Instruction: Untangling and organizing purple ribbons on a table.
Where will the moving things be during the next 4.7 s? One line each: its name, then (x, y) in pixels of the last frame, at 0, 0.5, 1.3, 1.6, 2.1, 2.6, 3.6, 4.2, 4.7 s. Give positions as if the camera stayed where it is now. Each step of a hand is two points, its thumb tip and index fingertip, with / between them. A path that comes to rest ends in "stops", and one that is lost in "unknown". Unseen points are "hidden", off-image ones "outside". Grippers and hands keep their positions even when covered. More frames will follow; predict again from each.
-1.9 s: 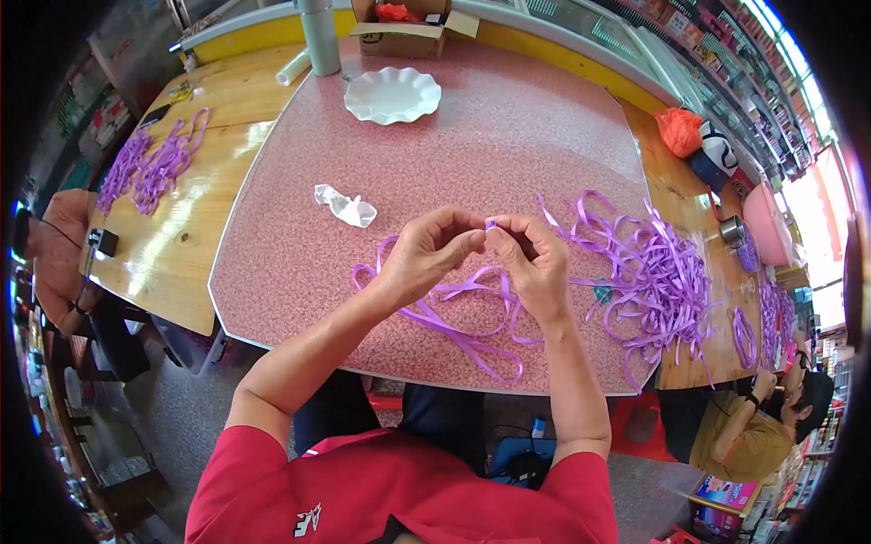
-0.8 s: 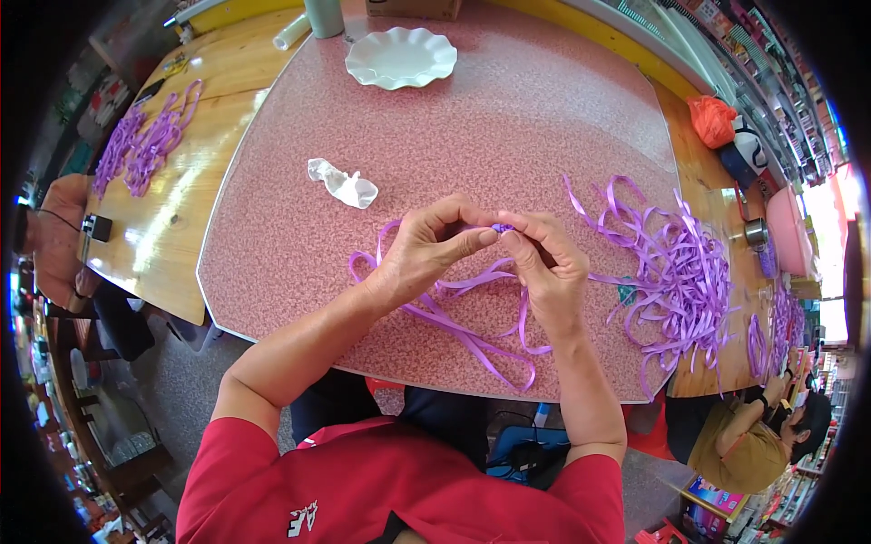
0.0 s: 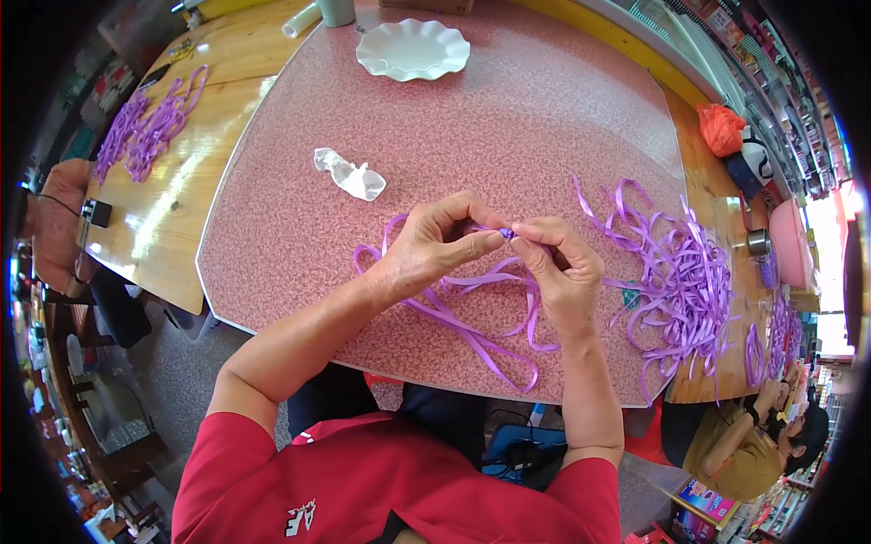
left hand: (498, 238)/(500, 233) (500, 240)/(495, 235) (500, 243)/(500, 237) (498, 247)/(496, 237) (496, 252)/(493, 244) (494, 239)/(495, 230) (509, 257)/(508, 252) (499, 245)/(503, 244) (500, 248)/(502, 243)

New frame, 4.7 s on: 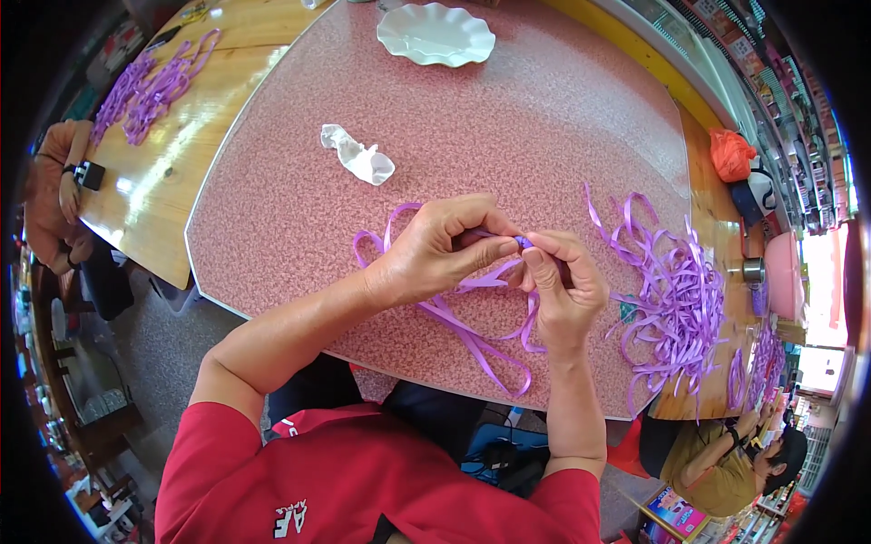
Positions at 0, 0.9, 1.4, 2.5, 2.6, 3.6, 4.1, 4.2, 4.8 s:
left hand: (511, 250)/(513, 245) (505, 247)/(509, 237) (500, 246)/(512, 235) (513, 263)/(514, 241) (513, 264)/(512, 242) (508, 265)/(507, 254) (508, 275)/(503, 257) (507, 278)/(501, 258) (508, 250)/(507, 247)
right hand: (530, 254)/(533, 242) (531, 252)/(532, 242) (533, 247)/(525, 234) (526, 258)/(533, 247) (524, 259)/(532, 247) (518, 263)/(523, 250) (524, 269)/(518, 254) (524, 269)/(520, 256) (513, 256)/(521, 248)

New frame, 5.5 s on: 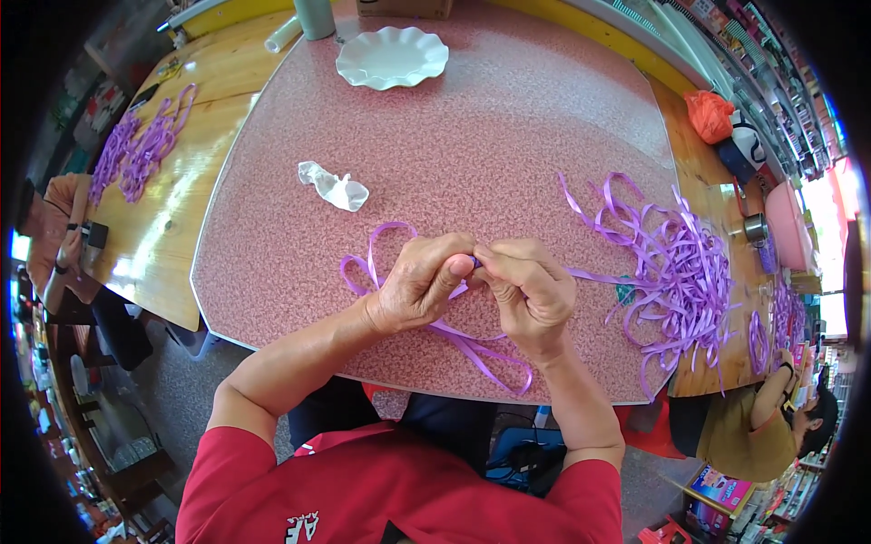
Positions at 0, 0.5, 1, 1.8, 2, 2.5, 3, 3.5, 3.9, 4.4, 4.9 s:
left hand: (473, 267)/(478, 261) (468, 239)/(475, 253) (473, 243)/(476, 247) (479, 241)/(480, 253) (472, 229)/(486, 252) (471, 234)/(480, 242) (481, 264)/(483, 249) (479, 268)/(479, 257) (483, 268)/(480, 265) (472, 249)/(481, 259) (479, 263)/(479, 261)
right hand: (482, 265)/(483, 253) (483, 254)/(492, 243) (488, 255)/(493, 241) (484, 253)/(490, 243) (491, 248)/(496, 238) (492, 252)/(494, 238) (493, 257)/(493, 244) (482, 270)/(491, 257) (482, 276)/(490, 263) (479, 263)/(492, 257) (487, 269)/(500, 262)

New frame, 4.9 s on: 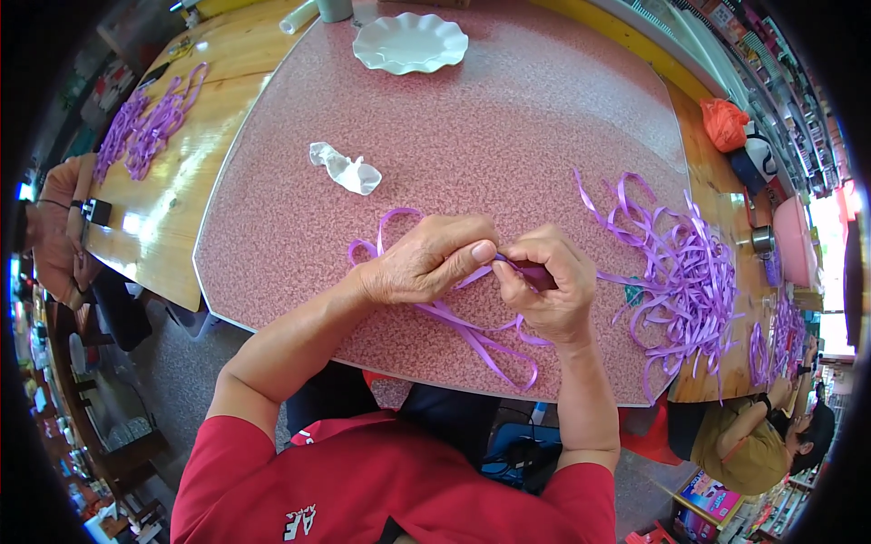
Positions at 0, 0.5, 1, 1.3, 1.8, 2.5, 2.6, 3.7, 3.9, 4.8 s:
purple ribbon loop with small clasp: (476, 276) (478, 276) (488, 272) (508, 265) (512, 266) (504, 268) (504, 268) (499, 269) stops
left hand: (491, 254)/(490, 253) (494, 243)/(491, 251) (490, 215)/(490, 256) (489, 220)/(504, 245) (497, 229)/(505, 252) (497, 245)/(499, 247) (496, 247)/(499, 247) (492, 228)/(497, 256) (487, 221)/(492, 238) (497, 250)/(501, 229)
right hand: (498, 261)/(513, 254) (496, 253)/(509, 247) (507, 248)/(513, 230) (523, 241)/(522, 233) (527, 244)/(522, 243) (518, 249)/(515, 245) (516, 250)/(514, 245) (501, 245)/(510, 238) (510, 245)/(510, 237) (520, 242)/(515, 228)

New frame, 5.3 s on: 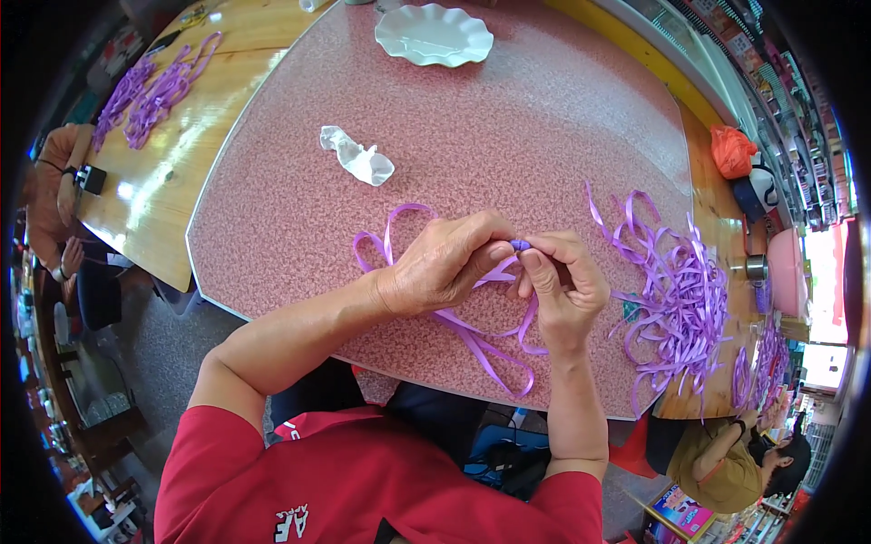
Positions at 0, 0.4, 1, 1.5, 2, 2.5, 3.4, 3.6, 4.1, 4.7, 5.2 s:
purple ribbon loop with small clasp: (497, 275) (502, 275) (515, 279) (524, 280) (517, 281) (506, 315) stops
loose purple ribbon strand: (623, 296) (623, 296) (623, 296) (623, 296) (623, 296) (623, 296) (624, 320) (621, 319) stops
left hand: (508, 253)/(510, 237) (509, 261)/(509, 241) (509, 270)/(510, 262) (507, 267)/(512, 276) (503, 225)/(500, 256) (479, 224)/(477, 230) (495, 201)/(500, 191) (499, 202)/(499, 196) (509, 220)/(507, 215) (495, 188)/(493, 221) (508, 217)/(498, 239)
right hand: (528, 255)/(528, 240) (524, 258)/(525, 246) (510, 269)/(521, 254) (514, 278)/(521, 264) (539, 251)/(525, 237) (634, 236)/(631, 222) (510, 210)/(505, 207) (515, 220)/(511, 213) (525, 230)/(528, 222) (518, 234)/(521, 228) (521, 240)/(521, 231)

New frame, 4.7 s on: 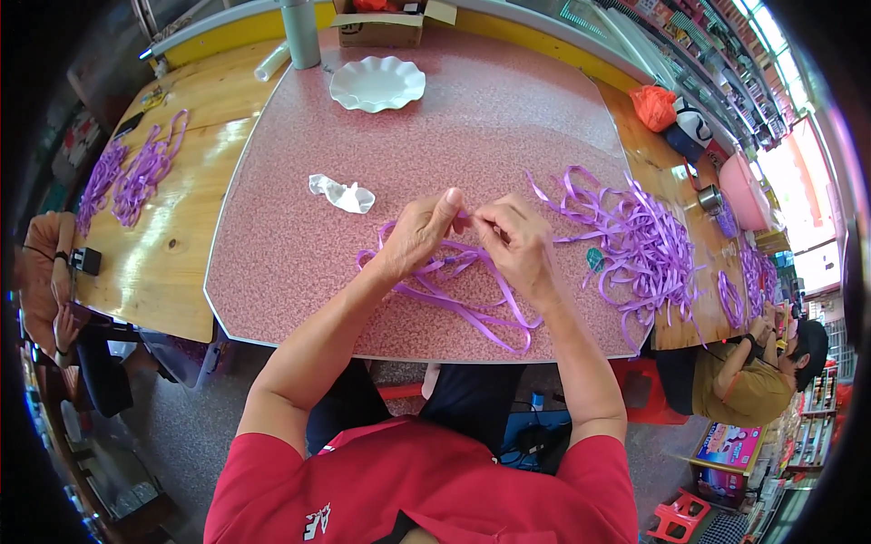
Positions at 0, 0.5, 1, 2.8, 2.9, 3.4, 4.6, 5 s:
loose purple ribbon strand: (562, 241) (565, 240) (583, 238) (557, 246) (557, 246) (551, 247) (551, 244) (545, 249)
left hand: (454, 191)/(459, 219) (469, 210)/(467, 231) (473, 218)/(470, 221) (461, 206)/(462, 208) (463, 207)/(465, 208) (460, 213)/(455, 207) (464, 213)/(462, 205) (457, 211)/(449, 207)
right hand: (480, 220)/(481, 215) (483, 224)/(482, 216) (504, 207)/(501, 197) (480, 220)/(480, 214) (483, 218)/(481, 211) (475, 218)/(473, 209) (480, 211)/(477, 210) (467, 212)/(466, 211)

